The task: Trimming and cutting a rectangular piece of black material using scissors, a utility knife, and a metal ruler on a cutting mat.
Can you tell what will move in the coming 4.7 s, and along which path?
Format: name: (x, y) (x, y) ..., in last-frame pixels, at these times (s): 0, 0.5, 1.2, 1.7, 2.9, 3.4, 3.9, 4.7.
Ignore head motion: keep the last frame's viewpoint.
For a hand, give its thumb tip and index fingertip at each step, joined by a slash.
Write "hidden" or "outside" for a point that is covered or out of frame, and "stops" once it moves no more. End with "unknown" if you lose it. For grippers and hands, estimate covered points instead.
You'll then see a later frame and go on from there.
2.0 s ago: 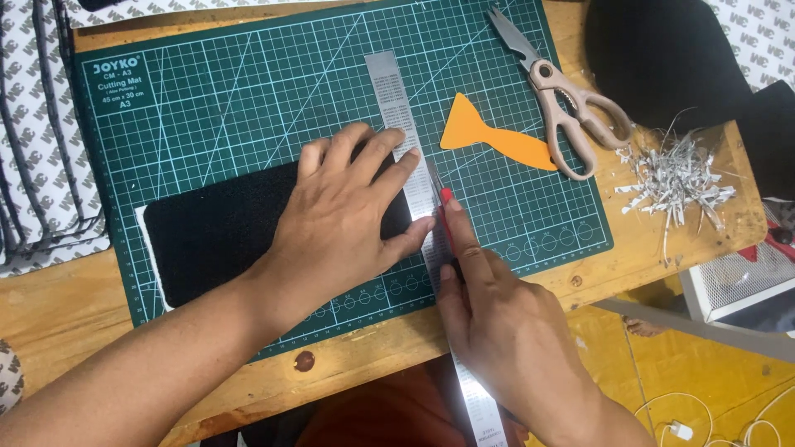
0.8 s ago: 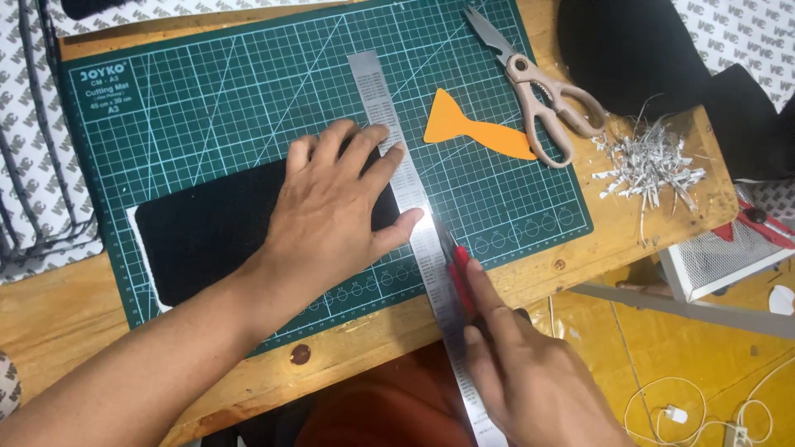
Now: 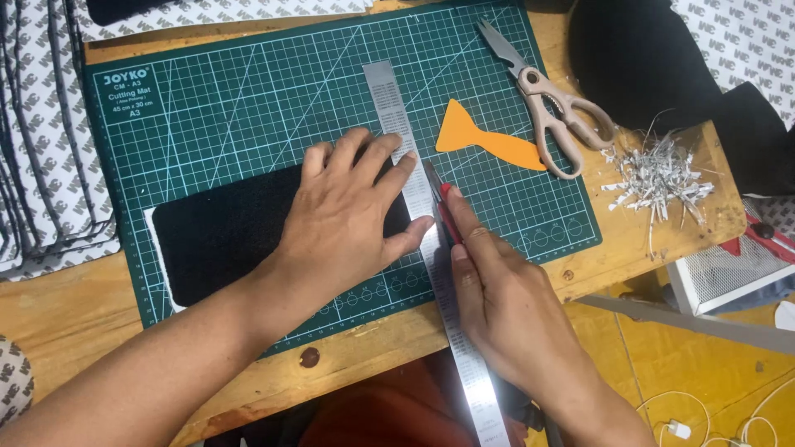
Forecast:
red utility knife: (457, 233) (454, 240) (473, 293) (524, 302) (506, 231) (510, 210) stops
thin white paper sliver: (439, 195) hidden hidden (481, 209) hidden hidden hidden hidden
left hand: (430, 227)/(410, 157) (429, 226)/(410, 158) (430, 226)/(409, 160) (429, 224)/(409, 158) (397, 161)/(402, 166) (413, 178)/(420, 175) (420, 199)/(434, 183) (409, 179)/(422, 178)
right hand: (454, 258)/(450, 188) (444, 264)/(445, 196) (461, 328)/(465, 255) (528, 339)/(524, 266) (500, 269)/(516, 205) (454, 240)/(458, 209) (493, 223)/(492, 220) (684, 207)/(664, 183)

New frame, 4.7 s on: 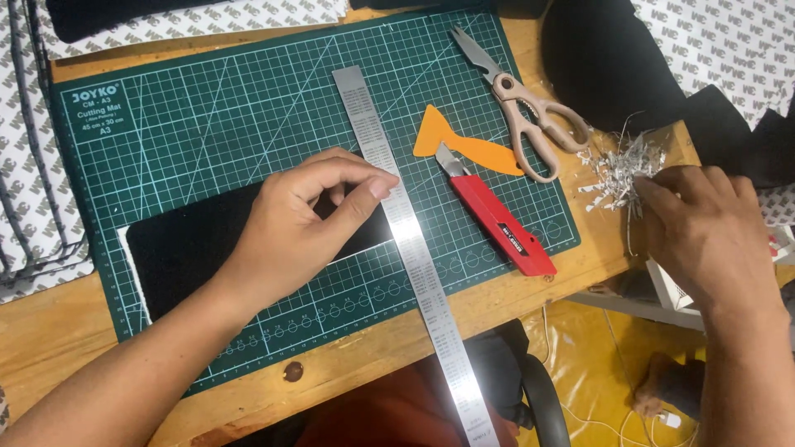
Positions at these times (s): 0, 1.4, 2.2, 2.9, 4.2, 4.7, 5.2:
black rectangular piece with white backing: (257, 240) (273, 238) (329, 272) (289, 206) (282, 209) stops
metal ruler: (419, 264) (440, 250) (447, 228) (423, 238) (362, 265) stops
left hand: (384, 190)/(398, 187) (347, 225)/(343, 196) (346, 211)/(307, 183) (298, 163)/(269, 117) (309, 173)/(289, 134) (306, 175)/(291, 140) (307, 175)/(290, 149)
right hand: (658, 205)/(639, 182) (491, 377)/(506, 320) (503, 370)/(526, 321) (475, 362)/(486, 304) (413, 377)/(409, 315) (412, 384)/(406, 325) (409, 380)/(403, 321)

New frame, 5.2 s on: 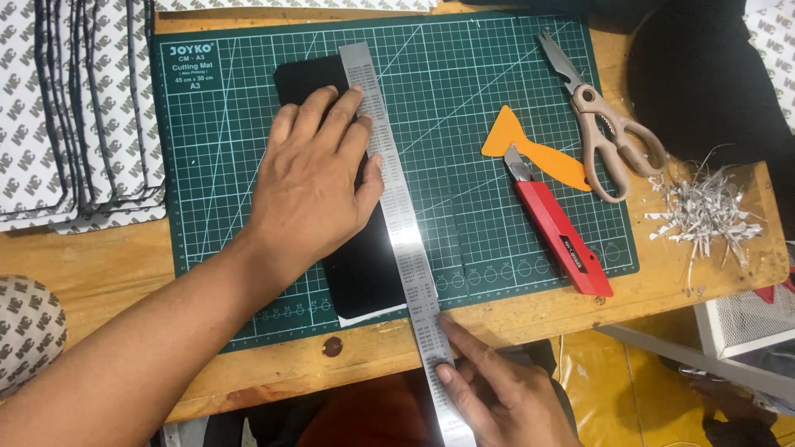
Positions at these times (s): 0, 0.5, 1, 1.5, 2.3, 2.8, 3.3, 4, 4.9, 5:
left hand: (377, 158)/(363, 131) (379, 159)/(373, 108) stops
right hand: (442, 381)/(444, 320) (444, 375)/(444, 320) (441, 376)/(445, 319) (443, 373)/(448, 319) (435, 340)/(429, 311) (435, 344)/(431, 321) (434, 344)/(428, 327) stops

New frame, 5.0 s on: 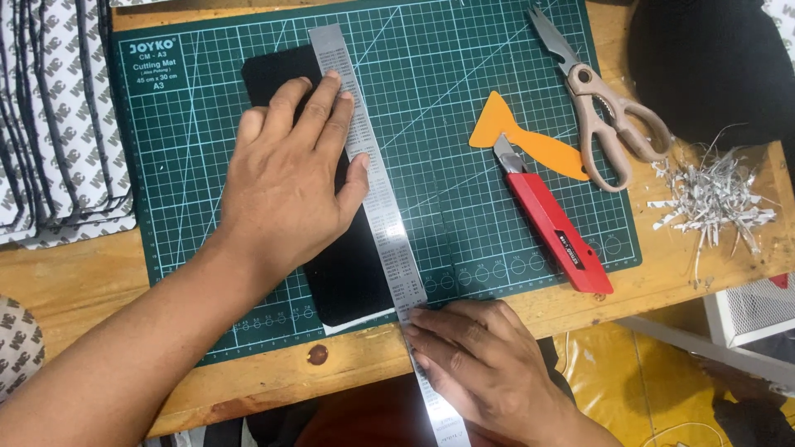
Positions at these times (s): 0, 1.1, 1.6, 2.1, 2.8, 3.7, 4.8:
black rectangular piece with white backing: (324, 186) (327, 185) (353, 175) stops
metal ruler: (395, 246) (392, 246) (403, 240) (405, 238) stops
left hand: (365, 155)/(347, 93) (379, 187)/(352, 94) (393, 179)/(377, 88) (390, 180)/(379, 93) (394, 181)/(382, 92) stops
right hand: (420, 354)/(408, 330) (427, 394)/(433, 331) (436, 397)/(445, 323) (439, 386)/(440, 323) (438, 384)/(444, 319) stops

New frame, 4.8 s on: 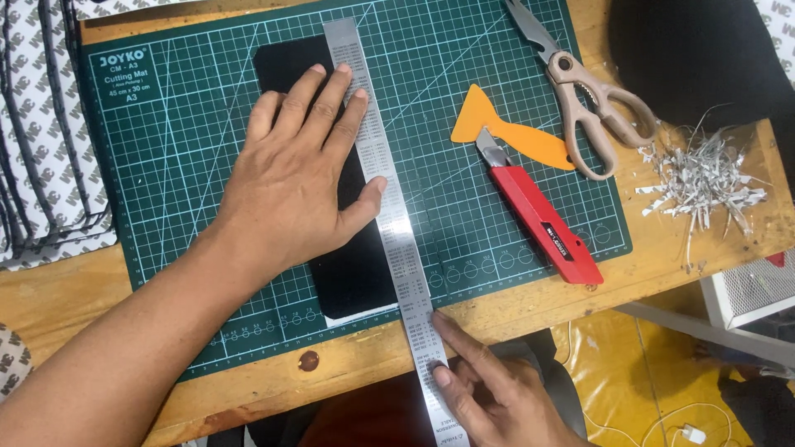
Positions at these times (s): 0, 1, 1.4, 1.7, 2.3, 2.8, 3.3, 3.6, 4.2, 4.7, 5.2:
red utility knife: (539, 212) (539, 212) (539, 212) (539, 212) (534, 207) (430, 121) (401, 92) (406, 93) (396, 90) (384, 88) (379, 86)
left hand: (385, 183)/(361, 92) (409, 236)/(366, 89) (405, 255)/(370, 90) stops
right hand: (439, 380)/(439, 317) (441, 380)/(436, 316) (441, 381)/(435, 317) (491, 355)/(489, 312) (536, 239)/(556, 179) (424, 139)/(433, 76) (404, 110)/(410, 46) (401, 116)/(412, 50) (384, 108)/(395, 42) (372, 110)/(379, 36) (373, 102)/(369, 33)

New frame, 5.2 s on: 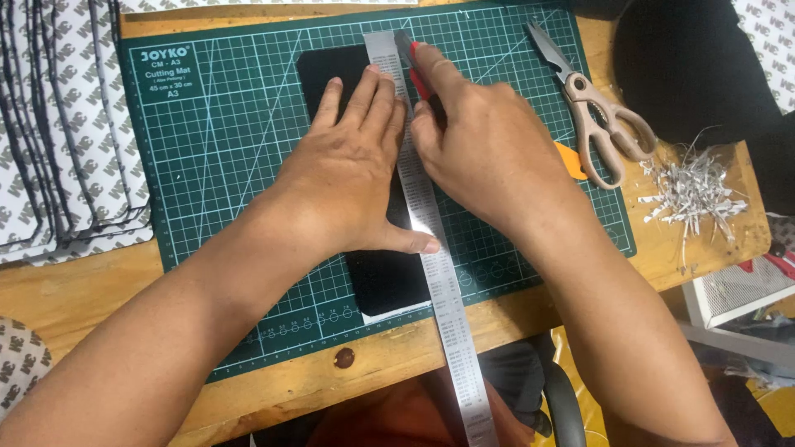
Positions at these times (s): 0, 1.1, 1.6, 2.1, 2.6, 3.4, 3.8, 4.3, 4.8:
red utility knife: (429, 93) (433, 119) (444, 166) (456, 217) (465, 257) (487, 337) (498, 377) (540, 395) (550, 205)
curled white paper trimming: hidden hidden hidden hidden hidden hidden (461, 287) (483, 301) (487, 120)
left hand: (437, 254)/(404, 95) (435, 251)/(403, 97) (436, 251)/(405, 95) (434, 248)/(404, 94) (437, 249)/(405, 93) (434, 251)/(403, 94) (432, 250)/(402, 93) (430, 251)/(403, 93) (437, 178)/(407, 85)
right hand: (425, 107)/(419, 44) (424, 146)/(424, 73) (437, 201)/(438, 125) (439, 254)/(449, 175) (450, 297)/(457, 216) (474, 384)/(480, 310) (485, 420)/(492, 350) (529, 445)/(539, 358) (537, 255)/(568, 189)

